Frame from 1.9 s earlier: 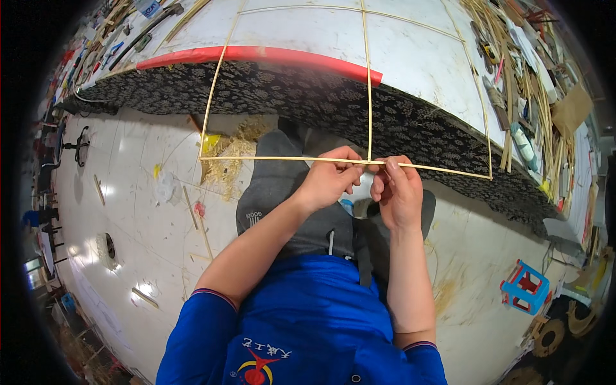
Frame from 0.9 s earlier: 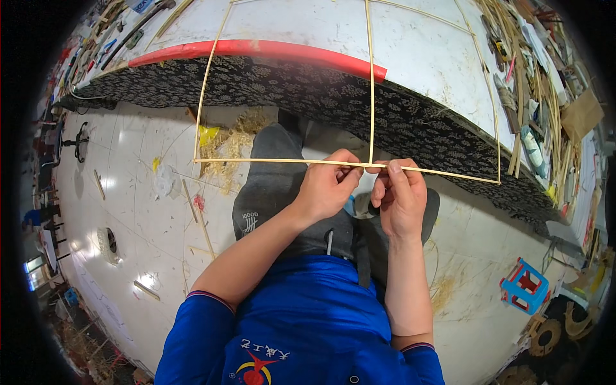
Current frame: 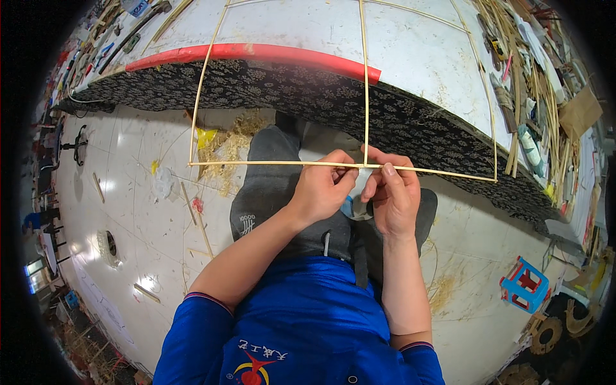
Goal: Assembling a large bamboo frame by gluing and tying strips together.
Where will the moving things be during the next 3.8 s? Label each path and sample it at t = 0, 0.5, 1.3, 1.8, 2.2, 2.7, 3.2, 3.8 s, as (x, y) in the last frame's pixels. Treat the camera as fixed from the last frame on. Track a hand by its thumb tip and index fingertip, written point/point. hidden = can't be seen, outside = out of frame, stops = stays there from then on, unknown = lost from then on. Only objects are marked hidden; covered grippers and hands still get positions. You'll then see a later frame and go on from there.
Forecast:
left hand: (354, 172)/(353, 172) (355, 172)/(354, 172) (356, 172)/(355, 175) (355, 161)/(354, 161) (357, 161)/(358, 161) (358, 191)/(359, 190) (364, 192)/(366, 195) (353, 156)/(354, 156)
right hand: (389, 164)/(382, 157) (383, 162)/(370, 141) (382, 159)/(368, 143) (382, 160)/(369, 144) (381, 161)/(368, 144) (381, 160)/(367, 143) (378, 159)/(364, 145) (378, 161)/(364, 147)

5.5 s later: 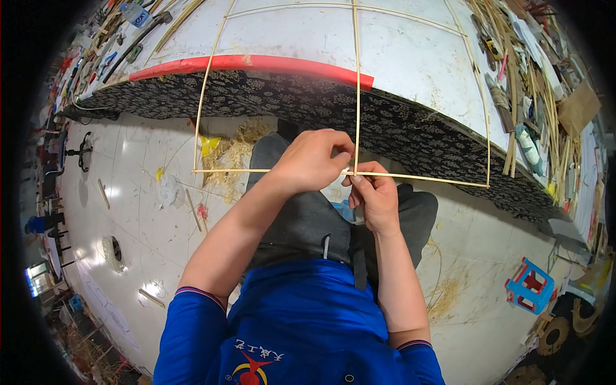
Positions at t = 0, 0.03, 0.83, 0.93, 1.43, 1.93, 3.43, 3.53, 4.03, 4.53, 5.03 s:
left hand: (343, 161)/(341, 162) (344, 160)/(342, 160) (360, 165)/(351, 162) (361, 165)/(352, 163) (360, 169)/(354, 169) (359, 176)/(350, 175) (355, 176)/(345, 176) (355, 175)/(345, 175) (353, 175)/(343, 178) (354, 176)/(347, 178) (362, 180)/(355, 176)
right hand: (354, 172)/(351, 172) (355, 173)/(351, 172) (358, 191)/(362, 190) (359, 192)/(363, 189) (375, 169)/(379, 168) (376, 171)/(377, 169) (386, 196)/(390, 192) (379, 196)/(380, 190) (359, 178)/(347, 174) (355, 185)/(347, 187) (369, 194)/(375, 195)

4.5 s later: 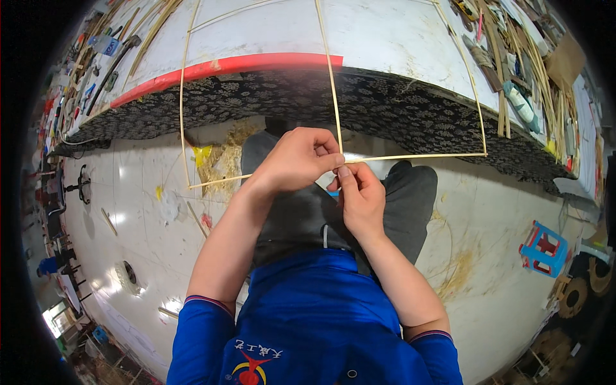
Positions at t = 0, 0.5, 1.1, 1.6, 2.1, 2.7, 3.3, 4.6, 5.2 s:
large bamboo grid frame: (330, 65) (332, 65) (311, 14) outside outside (314, 5) outside stops
left hand: (339, 159)/(333, 162) (348, 162)/(341, 160) (342, 159)/(343, 151) (341, 156)/(342, 151) (339, 157)/(339, 151) (330, 156)/(330, 152) (327, 157)/(326, 153) stops
right hand: (342, 168)/(335, 172) (356, 175)/(363, 176) (354, 153)/(363, 153) (352, 154)/(362, 154) (385, 147)/(374, 159) (376, 146)/(372, 155) (389, 171)/(392, 181) (509, 69)/(514, 64) (509, 62)/(513, 57)

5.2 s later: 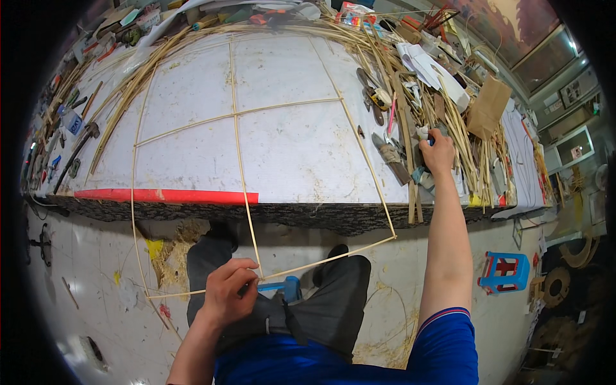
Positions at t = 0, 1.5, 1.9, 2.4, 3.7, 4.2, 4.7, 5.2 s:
large bamboo grid frame: (236, 114) (233, 180) (234, 183) (234, 183) (234, 181) (234, 181) (235, 160) (233, 114)
small white glue bottle: (424, 136) (293, 285) (294, 284) (295, 284) (297, 280) (317, 270) (336, 259) (439, 141)
right hand: (424, 141)/(428, 134) (303, 291)/(305, 279) (303, 289)/(305, 277) (303, 288)/(305, 276) (306, 285)/(308, 274) unknown

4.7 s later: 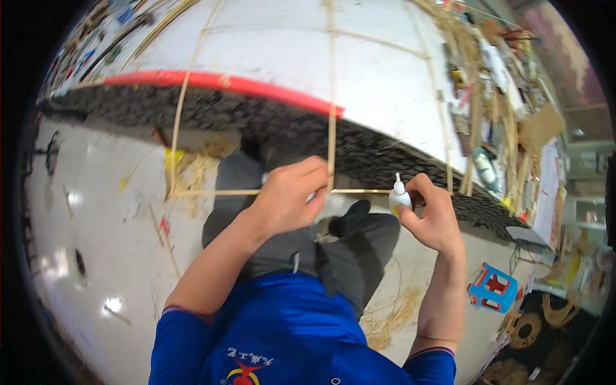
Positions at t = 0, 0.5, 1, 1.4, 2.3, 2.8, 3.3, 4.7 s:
large bamboo grid frame: (333, 67) (342, 27) (341, 27) (342, 27) (331, 26) (334, 30) (344, 31) (319, 22)
small white glue bottle: (399, 198) (496, 132) (481, 124) (479, 124) (482, 130) stops
left hand: (320, 189)/(321, 187) (315, 193)/(316, 190) (313, 195)/(316, 192) (315, 194)/(318, 189) (318, 191)/(322, 188) (318, 190)/(321, 188) (310, 156)/(317, 147) (307, 25)/(312, 31)
right hand: (403, 207)/(409, 196) (493, 135)/(499, 138) (481, 132)/(486, 128) (480, 135)/(485, 127) (422, 186)/(426, 194) (376, 194)/(364, 203) (376, 187)/(368, 195) (360, 200)/(353, 205)

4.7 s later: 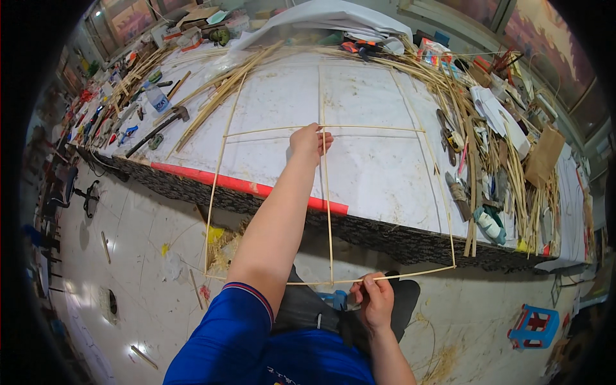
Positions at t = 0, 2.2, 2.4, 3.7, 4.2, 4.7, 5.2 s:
large bamboo grid frame: (322, 127) (354, 110) (345, 98) (333, 142) (335, 147) (335, 147) (339, 144)
left hand: (316, 125)/(321, 128) (342, 105)/(346, 113) (337, 93)/(339, 99) (329, 139)/(331, 148) (318, 241)/(315, 240) (332, 298)/(333, 282) (323, 303)/(330, 275)
right hand: (368, 278)/(363, 282) (369, 287)/(362, 287) (370, 294)/(363, 294) (378, 285)/(373, 290) (379, 280)/(372, 284) stops

